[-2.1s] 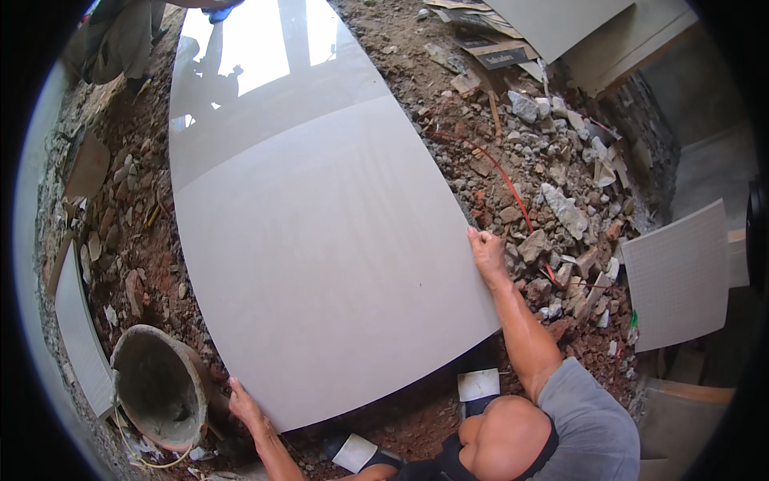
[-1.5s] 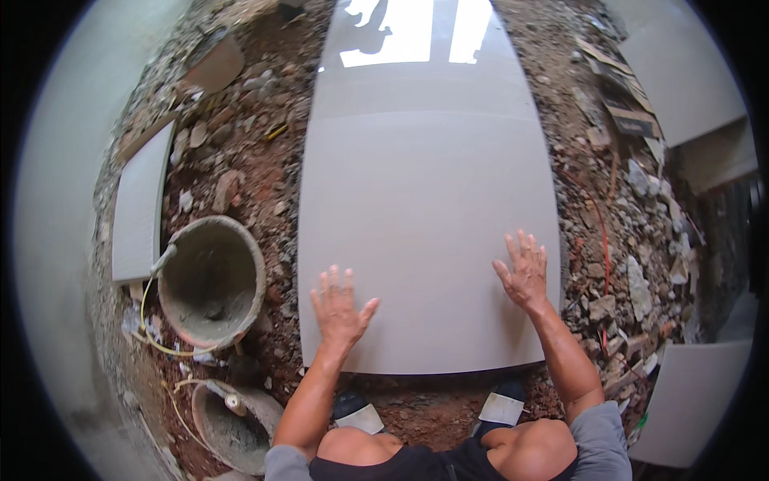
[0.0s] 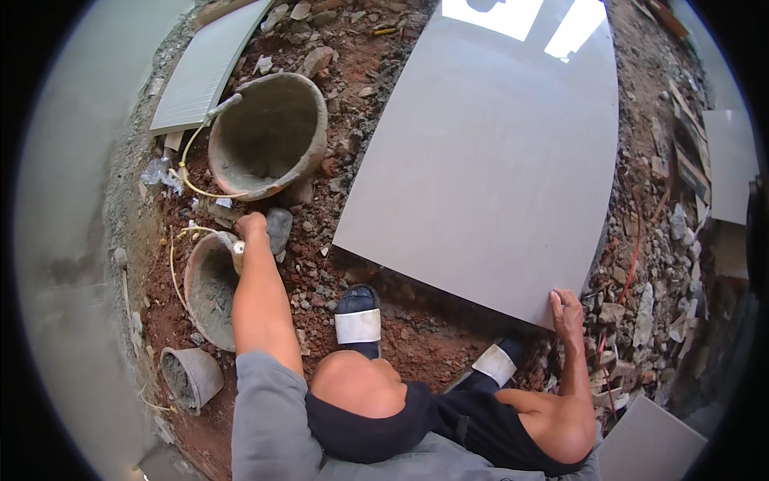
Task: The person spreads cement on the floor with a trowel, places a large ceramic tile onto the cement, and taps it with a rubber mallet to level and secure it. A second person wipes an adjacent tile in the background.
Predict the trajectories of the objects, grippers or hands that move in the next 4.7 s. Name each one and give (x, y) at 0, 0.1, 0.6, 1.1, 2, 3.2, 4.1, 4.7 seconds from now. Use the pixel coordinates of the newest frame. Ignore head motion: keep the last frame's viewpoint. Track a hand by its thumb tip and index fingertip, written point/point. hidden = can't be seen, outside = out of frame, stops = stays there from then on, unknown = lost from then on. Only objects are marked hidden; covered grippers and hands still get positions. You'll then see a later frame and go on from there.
rubber mallet: (269, 227) (269, 227) (392, 283) (505, 253) (549, 187) (513, 113) (535, 105) (529, 120)
left hand: (250, 210)/(247, 219) (250, 211)/(249, 221) (387, 308)/(375, 292) (479, 251)/(477, 217) (494, 239)/(487, 182) (495, 188)/(470, 136) (496, 190)/(474, 136) unknown
right hand: (553, 297)/(557, 293) (552, 293)/(555, 295) (494, 304)/(490, 269) (521, 290)/(533, 288) (549, 237)/(556, 235) (527, 163)/(536, 165) (539, 152)/(546, 160) (544, 169)/(553, 173)

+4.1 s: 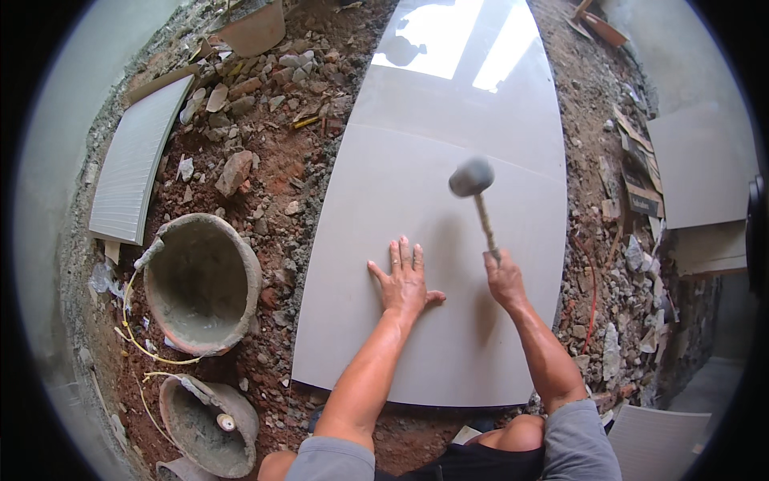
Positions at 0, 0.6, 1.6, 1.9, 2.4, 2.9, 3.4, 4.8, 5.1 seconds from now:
rubber mallet: (478, 200) (472, 216) (503, 296) (499, 317) (502, 309) (512, 305) (526, 300) (436, 291) (437, 273)
right hand: (486, 254)/(494, 258) (492, 269)/(501, 269) (502, 350)/(507, 348) (497, 367)/(500, 365) (498, 360)/(501, 360) (515, 348)/(521, 348) (545, 340)/(553, 353) (447, 347)/(454, 349) (442, 331)/(450, 332)

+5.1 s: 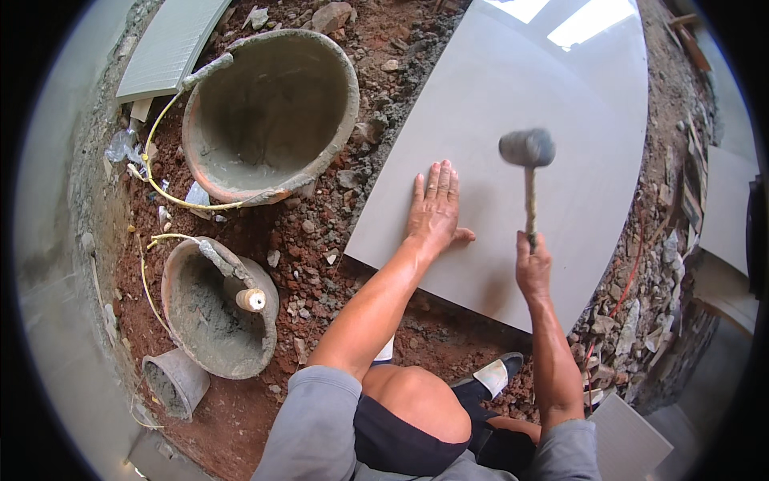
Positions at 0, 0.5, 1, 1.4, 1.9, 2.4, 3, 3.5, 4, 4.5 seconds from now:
rubber mallet: (530, 174) (554, 187) (536, 227) (489, 173) (486, 176) (548, 165) (580, 129) (577, 168) (570, 309) (609, 229)
right hand: (520, 236)/(525, 241) (534, 246)/(536, 239) (519, 258)/(524, 255) (494, 239)/(503, 241) (493, 234)/(502, 238) (540, 233)/(539, 235) (570, 172)/(569, 183) (563, 191)/(563, 204) (556, 295)/(554, 298) (582, 244)/(572, 255)

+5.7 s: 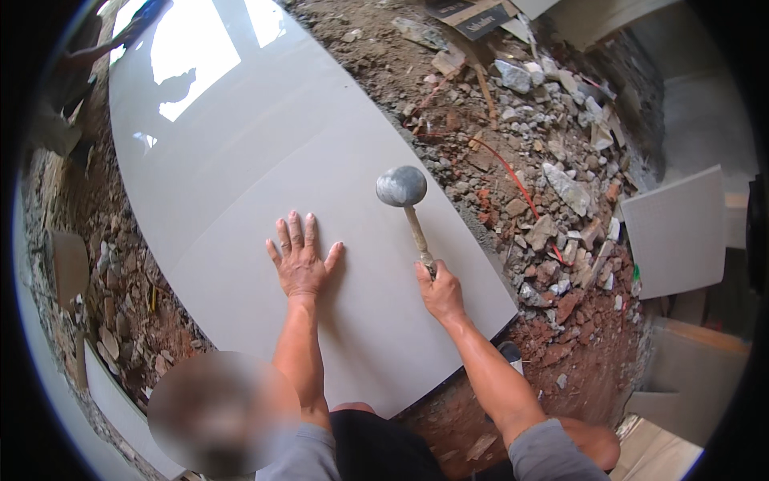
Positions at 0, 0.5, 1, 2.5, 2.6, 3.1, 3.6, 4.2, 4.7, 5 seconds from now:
rubber mallet: (410, 212) (431, 273) (437, 247) (467, 299) (464, 292) (447, 296) (452, 275) (373, 257) (281, 246) (265, 238)
right hand: (415, 268)/(428, 274) (434, 318)/(444, 322) (478, 302)/(490, 290) (488, 330)/(497, 325) (490, 332)/(499, 322) (477, 329)/(487, 322) (484, 309)/(490, 303) (410, 286)/(421, 278) (334, 277)/(342, 266) (316, 272)/(332, 261)

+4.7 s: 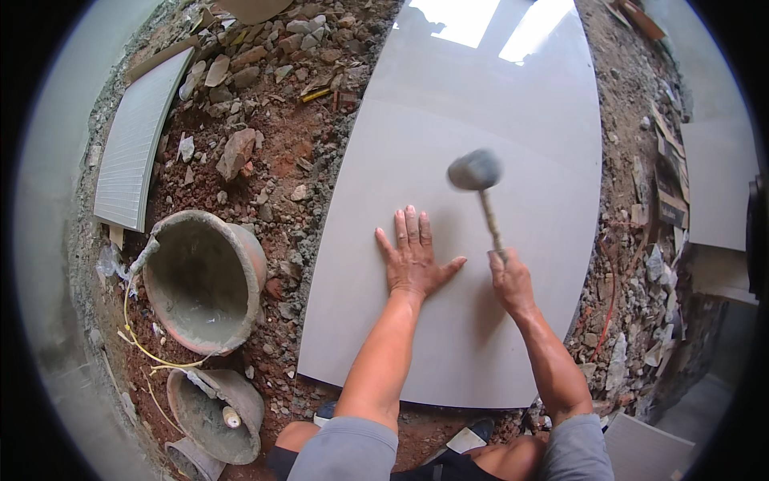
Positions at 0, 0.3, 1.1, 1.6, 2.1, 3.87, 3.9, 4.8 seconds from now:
rubber mallet: (483, 195) (479, 178) (494, 248) (509, 301) (542, 254) (520, 290) (520, 287) (511, 275)
right hand: (494, 255)/(501, 255) (490, 239)/(499, 245) (505, 304)/(514, 309) (507, 349)/(512, 352) (528, 310)/(526, 314) (525, 341)/(527, 328) (525, 340)/(527, 326) (515, 341)/(515, 333)

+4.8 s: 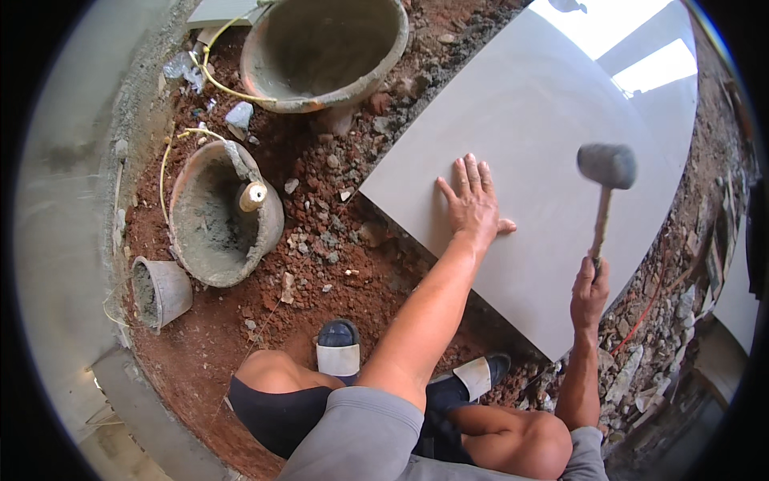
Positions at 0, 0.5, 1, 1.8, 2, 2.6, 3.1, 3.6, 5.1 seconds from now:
rubber mallet: (606, 192) (594, 176) (580, 173) (577, 178) (595, 213) (584, 222) (538, 204) (560, 272) (605, 125)
right hand: (588, 261)/(586, 259) (577, 227)/(576, 232) (571, 238)/(571, 249) (561, 245)/(561, 254) (566, 267)/(562, 274) (550, 283)/(546, 283) (527, 262)/(531, 269) (538, 323)/(540, 325) (601, 187)/(601, 191)

